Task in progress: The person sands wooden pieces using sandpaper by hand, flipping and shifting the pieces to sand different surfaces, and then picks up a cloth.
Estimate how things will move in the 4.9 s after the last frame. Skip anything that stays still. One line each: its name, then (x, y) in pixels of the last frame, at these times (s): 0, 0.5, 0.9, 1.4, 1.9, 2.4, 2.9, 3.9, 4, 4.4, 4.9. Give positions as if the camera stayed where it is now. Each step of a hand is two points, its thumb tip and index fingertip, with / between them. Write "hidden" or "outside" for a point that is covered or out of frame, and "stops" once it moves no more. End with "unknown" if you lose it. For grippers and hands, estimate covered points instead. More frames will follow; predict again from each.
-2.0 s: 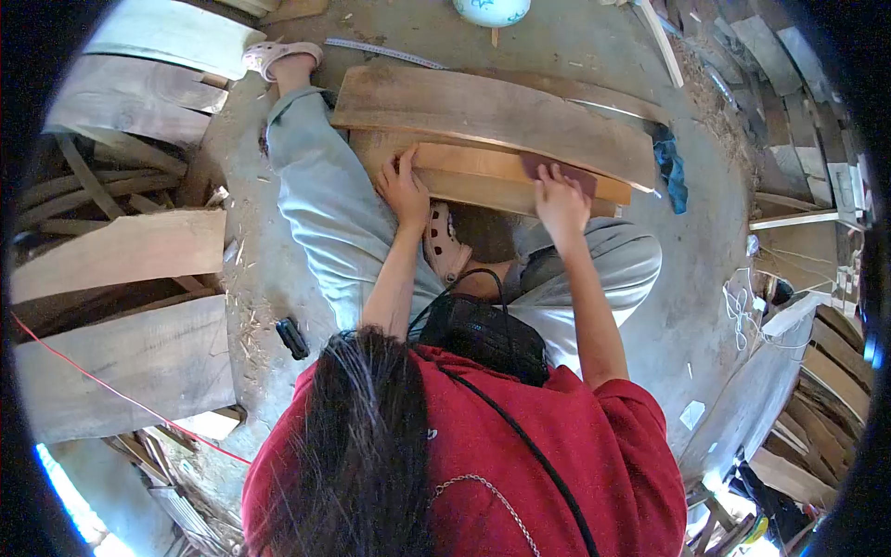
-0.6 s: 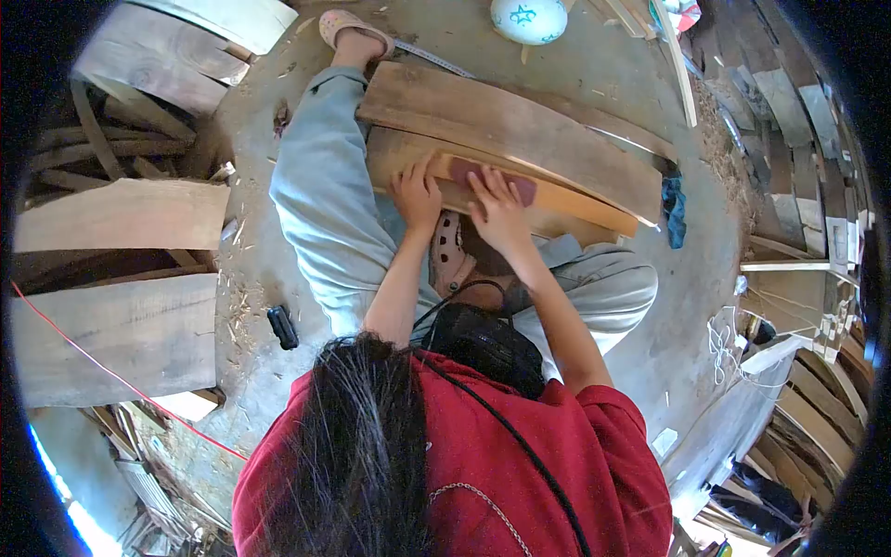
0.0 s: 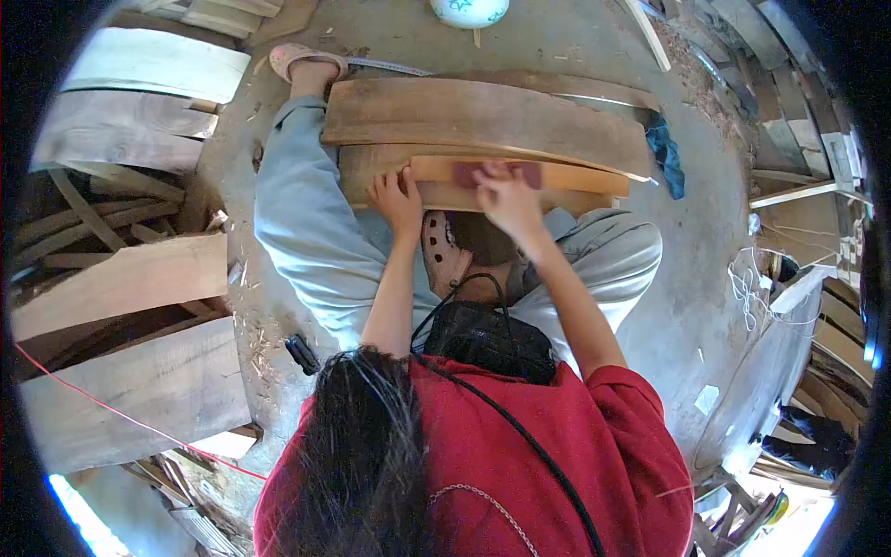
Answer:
dark red sandpaper: (497, 174) (518, 177) (525, 176) (546, 176) (563, 178) (577, 180) (610, 181) (581, 180) (562, 180) (568, 179) (543, 175)
right hand: (483, 191)/(477, 175) (499, 187)/(499, 179) (507, 181)/(512, 181) (523, 184)/(531, 177) (544, 185)/(545, 181) (562, 184)/(566, 186) (599, 176)/(610, 177) (553, 173)/(598, 176) (532, 178)/(577, 172) (540, 174)/(584, 172) (510, 167)/(558, 164)

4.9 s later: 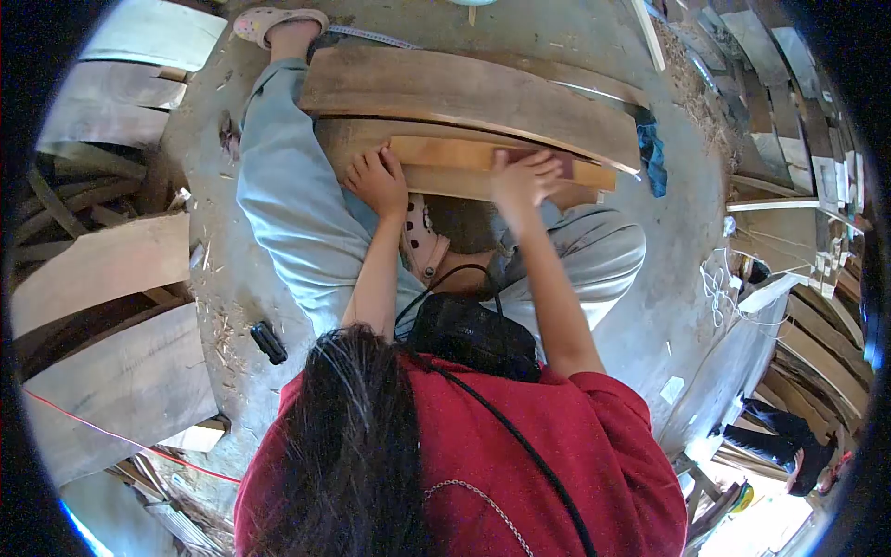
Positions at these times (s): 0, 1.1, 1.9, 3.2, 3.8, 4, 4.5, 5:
dark red sandpaper: (533, 163) (470, 156) (499, 150) (528, 160) (518, 165) (531, 164) (554, 170) (547, 169)
right hand: (499, 153)/(549, 154) (427, 155)/(468, 149) (472, 147)/(495, 153) (486, 149)/(528, 158) (473, 155)/(520, 161) (499, 146)/(535, 167) (523, 154)/(565, 164) (520, 154)/(550, 169)

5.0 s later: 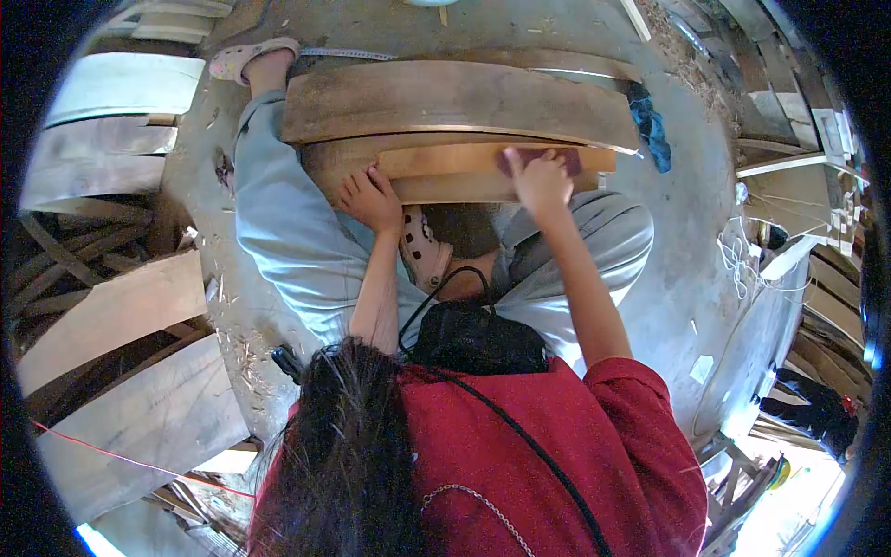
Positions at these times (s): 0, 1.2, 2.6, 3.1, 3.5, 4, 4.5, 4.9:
dark red sandpaper: (539, 162) (569, 153) (545, 156) (540, 153) (522, 155) (535, 152) (530, 148) (499, 149)
left hand: (374, 168)/(367, 171) (429, 181)/(428, 164) (417, 156)/(410, 162) stops
right hand: (507, 150)/(543, 161) (578, 171)/(585, 141) (524, 168)/(540, 137) (520, 170)/(537, 144) (500, 168)/(509, 141) (513, 164)/(523, 143) (508, 146)/(528, 145) (482, 162)/(487, 145)

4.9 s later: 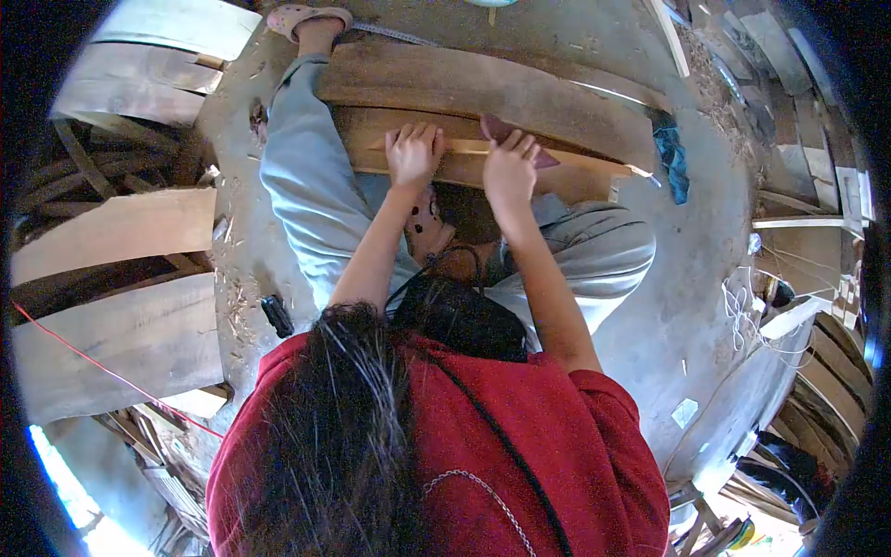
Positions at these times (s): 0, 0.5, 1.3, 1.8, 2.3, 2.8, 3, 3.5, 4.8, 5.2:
dark red sandpaper: (518, 142) (524, 145) (601, 160) (615, 156) (599, 149) (572, 145) (576, 154) (547, 142) (449, 139) (529, 147)
narrow orange wooden strip: (501, 150) (500, 151) (491, 149) (497, 148) (498, 147) (500, 149) (503, 147) (505, 150) (479, 149) (482, 148)
left hand: (439, 132)/(431, 135) (440, 131)/(432, 136) (438, 132)/(431, 138) (437, 132)/(432, 137) (437, 132)/(432, 136) (440, 138)/(435, 137) (439, 132)/(434, 136) (441, 138)/(434, 131) (411, 150)/(408, 125) (415, 150)/(412, 121)
right hand: (499, 151)/(507, 137) (477, 154)/(522, 142) (570, 145)/(617, 157) (581, 141)/(624, 156) (561, 142)/(612, 155) (528, 142)/(581, 146) (538, 140)/(585, 148) (536, 154)/(545, 138) (458, 148)/(456, 131) (527, 156)/(524, 139)

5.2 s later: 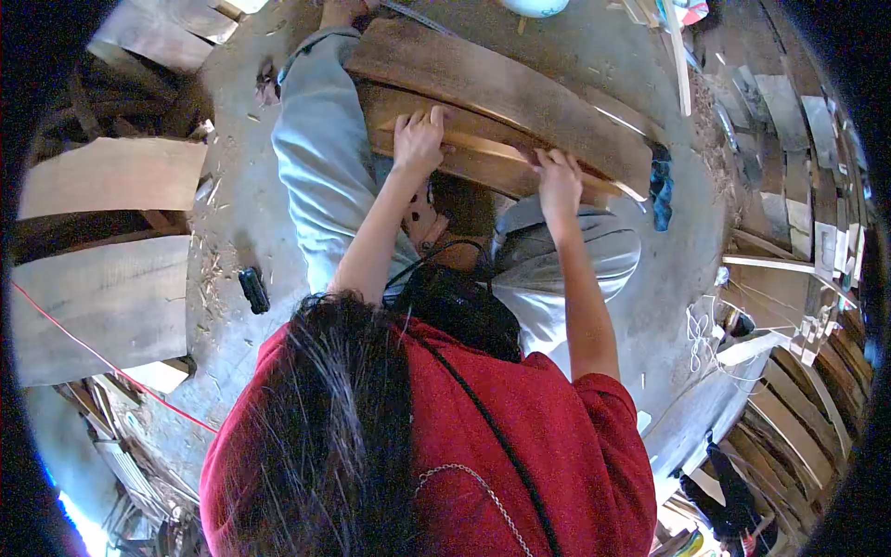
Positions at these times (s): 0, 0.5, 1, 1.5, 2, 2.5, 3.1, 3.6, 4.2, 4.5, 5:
dark red sandpaper: (543, 159) (552, 164) (558, 165) (530, 155) (509, 153) (498, 138) (445, 128) (410, 131) (436, 126) (475, 148) hidden
narrow orange wooden strip: (501, 152) (500, 152) (501, 151) (495, 152) (496, 153) (509, 155) (508, 154) (502, 152) (513, 156) (527, 159) (541, 157)
left hand: (435, 141)/(440, 112) (441, 144)/(439, 109) (430, 138)/(441, 106) (425, 140)/(436, 101) (431, 143)/(443, 103) (475, 143)/(480, 106) (474, 157)/(451, 113) (453, 151)/(426, 113) (475, 155)/(457, 115) (474, 163)/(467, 133) (475, 151)/(477, 128)
right hand: (540, 167)/(540, 151) (529, 173)/(556, 148) (533, 176)/(565, 154) (513, 169)/(539, 139) (493, 171)/(508, 139) (496, 160)/(510, 130) (540, 163)/(552, 147) (535, 164)/(552, 147) (532, 164)/(551, 148) (520, 163)/(535, 150) (514, 153)/(549, 142)

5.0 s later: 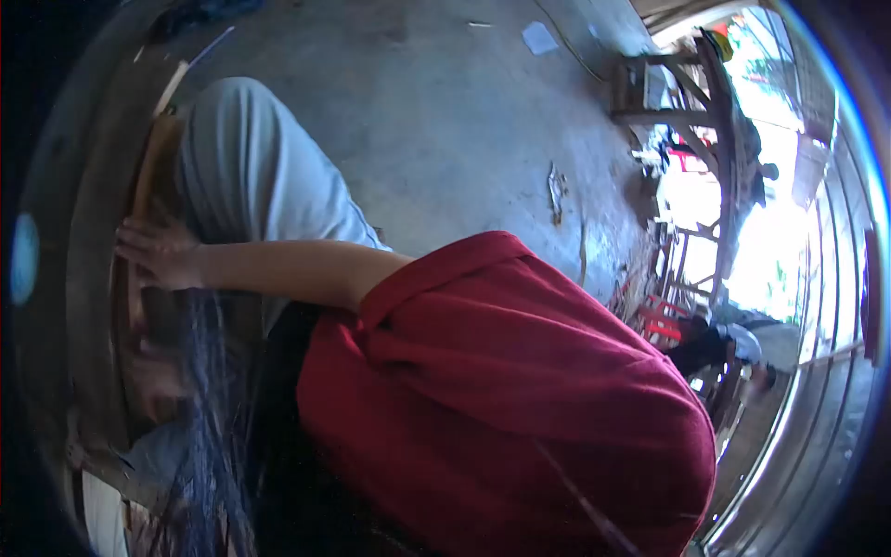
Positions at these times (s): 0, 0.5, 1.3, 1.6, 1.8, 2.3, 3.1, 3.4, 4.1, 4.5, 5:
dark red sandpaper: hidden hidden (141, 362) (142, 361) (140, 335) (154, 376) (150, 391) (144, 347) (147, 391) (146, 386) (140, 359)
narrow orange wooden strip: (136, 251) (134, 258) (148, 286) (150, 286) (149, 281) (148, 280) (148, 286) (145, 282) (144, 286) (145, 286) (139, 329)
left hand: (151, 320)/(131, 326) (147, 307)/(126, 312) (149, 350)/(125, 351) (150, 349)/(128, 351) (154, 319)/(128, 322) (152, 358)/(139, 368) (161, 359)/(138, 372) (166, 332)/(139, 332) (157, 362)/(137, 369) (156, 362)/(137, 363) (154, 360)/(132, 361)
right hand: (139, 288)/(119, 249) (145, 283)/(123, 265) (142, 275)/(134, 261) (148, 277)/(135, 259) (147, 272)/(133, 252) (148, 274)/(137, 252) (146, 275)/(136, 253) (143, 276)/(133, 255) (141, 283)/(131, 261) (142, 281)/(131, 259) (142, 341)/(119, 329)

